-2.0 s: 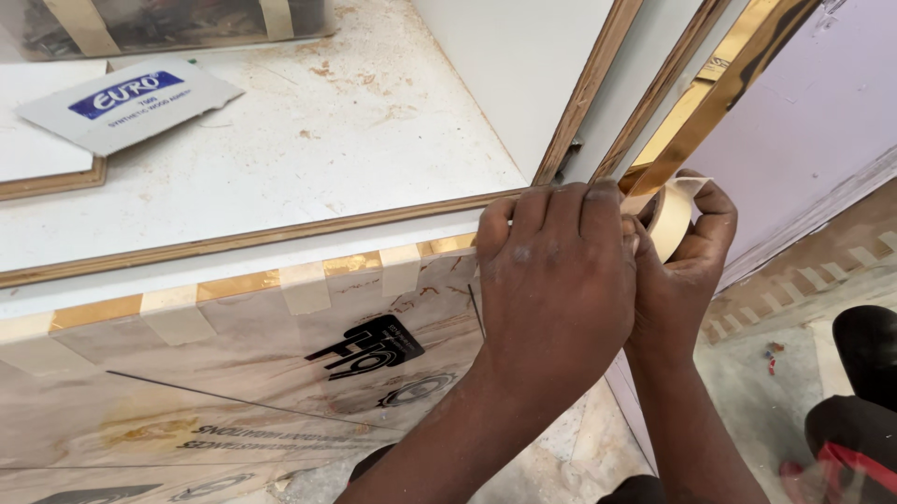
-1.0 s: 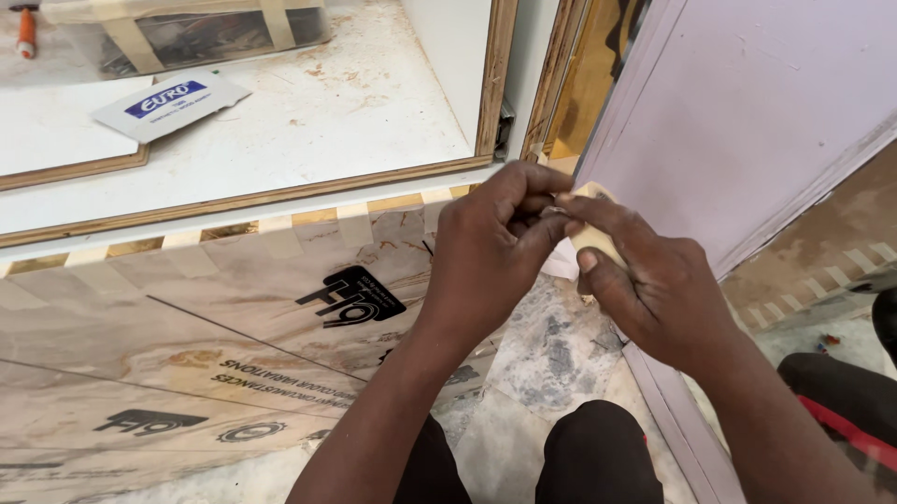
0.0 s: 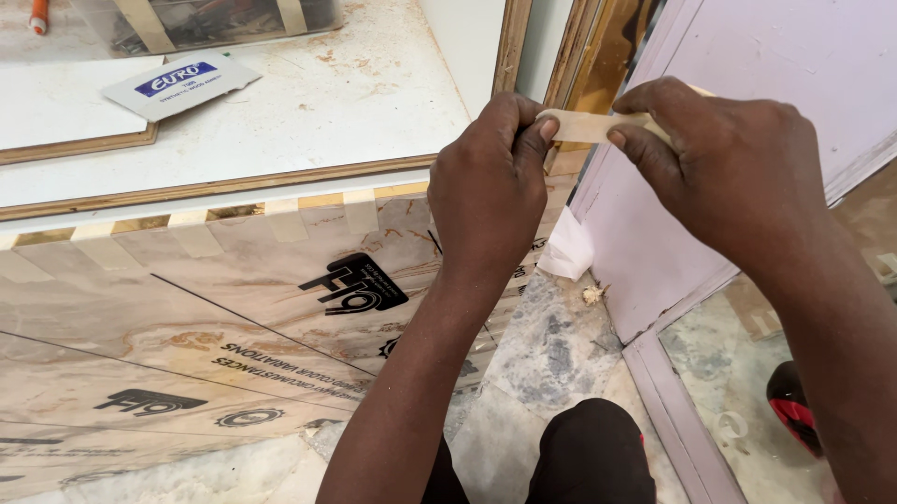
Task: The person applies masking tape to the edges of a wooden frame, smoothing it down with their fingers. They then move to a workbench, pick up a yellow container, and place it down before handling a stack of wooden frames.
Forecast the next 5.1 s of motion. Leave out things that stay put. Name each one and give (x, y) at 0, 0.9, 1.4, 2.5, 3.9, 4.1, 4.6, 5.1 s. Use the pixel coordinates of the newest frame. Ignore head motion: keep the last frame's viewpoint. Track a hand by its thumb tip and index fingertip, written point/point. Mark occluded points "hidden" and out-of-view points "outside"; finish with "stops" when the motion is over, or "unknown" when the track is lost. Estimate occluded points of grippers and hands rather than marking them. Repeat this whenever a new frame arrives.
roll of cream masking tape: (670, 126) (655, 117) (656, 119) (674, 160) (683, 159) (684, 151) (685, 154) (683, 134)
left hand: (549, 115)/(539, 128) (538, 106)/(527, 114) (564, 106)/(542, 104) (577, 155)/(559, 102) (585, 143)/(567, 104) (585, 144)/(562, 97) (566, 185)/(562, 122) (567, 111)/(567, 104)
right hand: (614, 139)/(633, 106) (611, 139)/(631, 100) (606, 134)/(622, 97) (619, 159)/(635, 154) (634, 149)/(642, 150) (631, 144)/(637, 140) (629, 146)/(637, 140) (633, 132)/(636, 123)

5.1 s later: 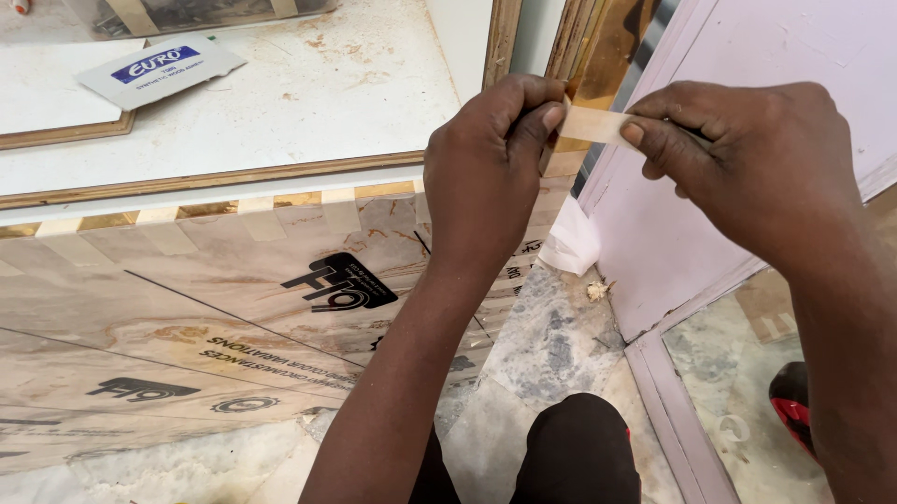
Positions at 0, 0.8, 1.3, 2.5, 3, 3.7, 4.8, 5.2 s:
roll of cream masking tape: (687, 137) (676, 116) hidden (621, 150) (613, 147) (599, 142) (698, 178) (678, 171)
left hand: (559, 110)/(560, 102) (582, 127)/(557, 109) (591, 134)/(548, 122) (596, 101)/(564, 84) (589, 135)/(562, 93) (538, 110)/(545, 97) (542, 118)/(555, 31) (545, 61)/(549, 22)
right hand: (632, 134)/(637, 124) (619, 121)/(631, 101) (597, 85)/(613, 74) (576, 87)/(561, 83) (600, 81)/(575, 63) (609, 117)/(619, 77) (668, 177)/(734, 130) (647, 174)/(712, 118)

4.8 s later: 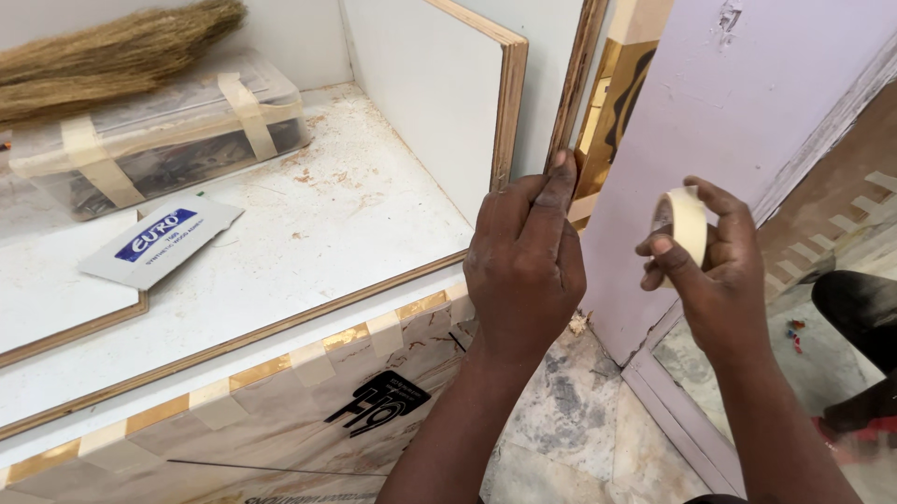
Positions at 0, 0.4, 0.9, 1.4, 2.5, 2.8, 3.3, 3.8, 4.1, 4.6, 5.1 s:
roll of cream masking tape: (678, 231) (666, 231) (675, 242) (676, 250) (670, 252) (664, 251) (668, 253) (664, 253) (664, 258) (670, 253) (686, 241)
left hand: (556, 215)/(560, 153) (558, 176)/(556, 148) (564, 158)/(553, 163) (560, 171)/(549, 164) (518, 170)/(489, 179) (537, 170)/(545, 157) (554, 167)/(546, 159) (536, 121)/(521, 107) (469, 143)/(450, 162) (379, 168)/(372, 188) (396, 178)/(371, 168)
right hand: (658, 236)/(691, 187) (645, 238)/(676, 184) (654, 247)/(685, 195) (658, 249)/(686, 198) (659, 254)/(682, 201) (652, 256)/(675, 206) (655, 257)/(680, 210) (650, 258)/(677, 209) (665, 256)/(675, 210) (669, 253)/(687, 205) (664, 246)/(688, 184)

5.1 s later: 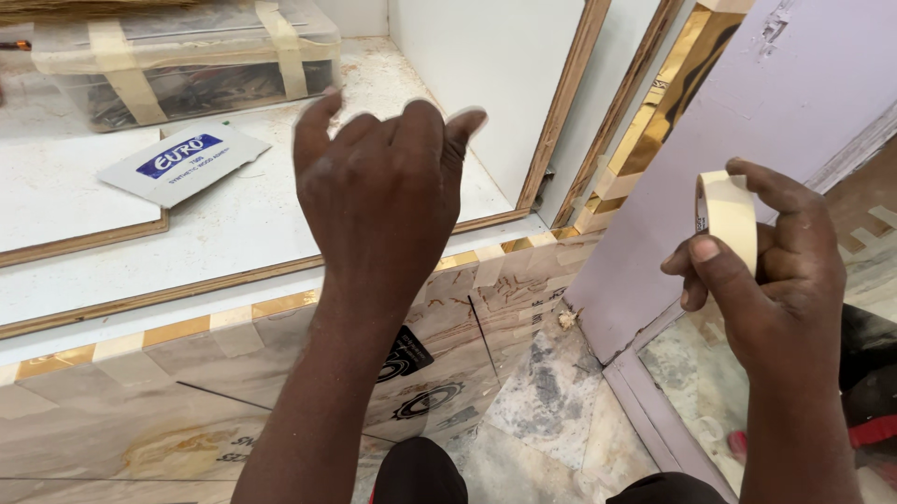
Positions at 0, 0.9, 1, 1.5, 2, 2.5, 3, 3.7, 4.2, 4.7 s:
roll of cream masking tape: (726, 230) (754, 216) (772, 206) (756, 218) (751, 216) (755, 216) (752, 199) (763, 195) (734, 193) (712, 127)
left hand: (446, 127)/(421, 114) (601, 125)/(596, 136) (610, 125)/(603, 134) (618, 119)/(610, 121) (621, 123)/(606, 119) (623, 122)/(618, 115) (625, 171)/(614, 116) (642, 168)/(614, 129) (636, 163)/(614, 125) (634, 163)/(606, 130)
right hand: (703, 232)/(736, 173) (725, 214)/(746, 153) (732, 209)/(750, 146) (705, 218)/(720, 157) (708, 223)/(717, 161) (713, 217)/(722, 159) (721, 206)/(726, 145) (710, 183)/(712, 180) (715, 169)/(724, 178) (683, 138)/(680, 126)

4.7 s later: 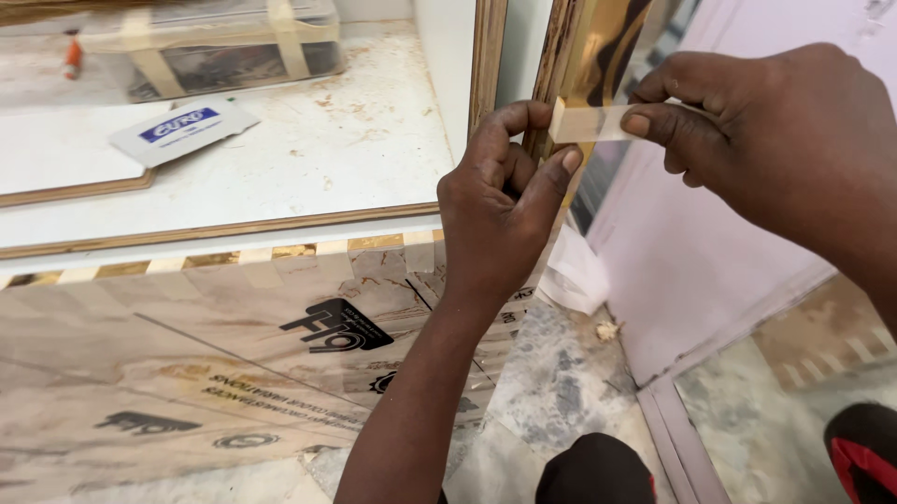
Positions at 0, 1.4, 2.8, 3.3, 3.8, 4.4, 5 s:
roll of cream masking tape: (683, 118) (623, 106) (584, 62) (611, 100) (631, 97) (674, 153) (639, 180)
left hand: (572, 154)/(547, 115) (599, 96)/(571, 92) (595, 112)/(560, 110) (585, 126)/(557, 106) (582, 106)/(554, 107) (606, 170)/(577, 115) (582, 141)/(557, 150)
right hand: (641, 128)/(653, 115) (583, 82)/(577, 76) (558, 46)/(543, 47) (597, 128)/(604, 73) (595, 111)/(644, 63) (675, 166)/(696, 123) (610, 226)/(637, 126)

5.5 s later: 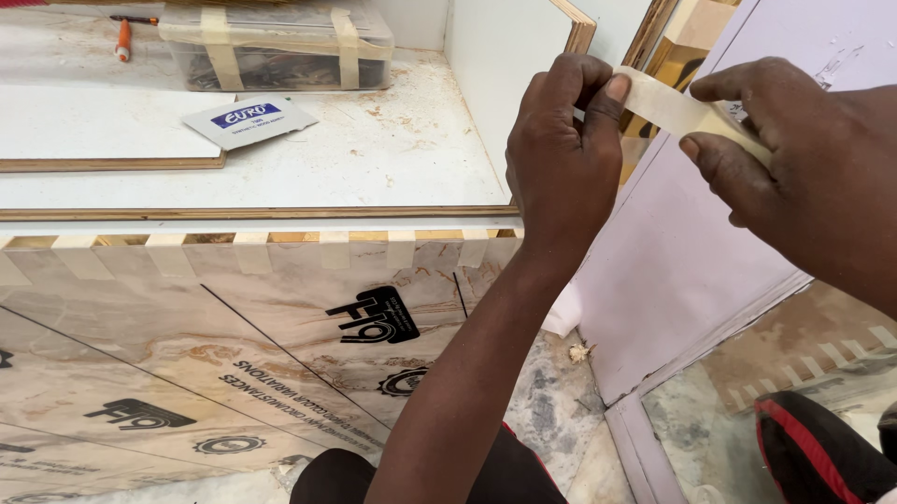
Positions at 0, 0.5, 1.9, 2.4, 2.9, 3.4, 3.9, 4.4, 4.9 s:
roll of cream masking tape: (726, 132) (719, 133) (740, 128) (753, 121) (741, 110) (708, 107) (679, 104) (651, 94) (660, 117)
left hand: (619, 80)/(613, 90) (619, 70)/(606, 82) (645, 118)/(632, 88) (654, 127)/(633, 88) (650, 130)/(632, 79) (668, 84)/(632, 87) (675, 106)/(643, 78) (658, 79)/(652, 63) (665, 67)/(652, 60)
right hand: (691, 148)/(714, 98) (683, 157)/(703, 95) (722, 133)/(727, 82) (709, 115)/(708, 114) (705, 112)/(709, 112) (686, 104)/(683, 102) (663, 86)/(665, 77) (639, 72)/(636, 59) (636, 66)/(623, 65)

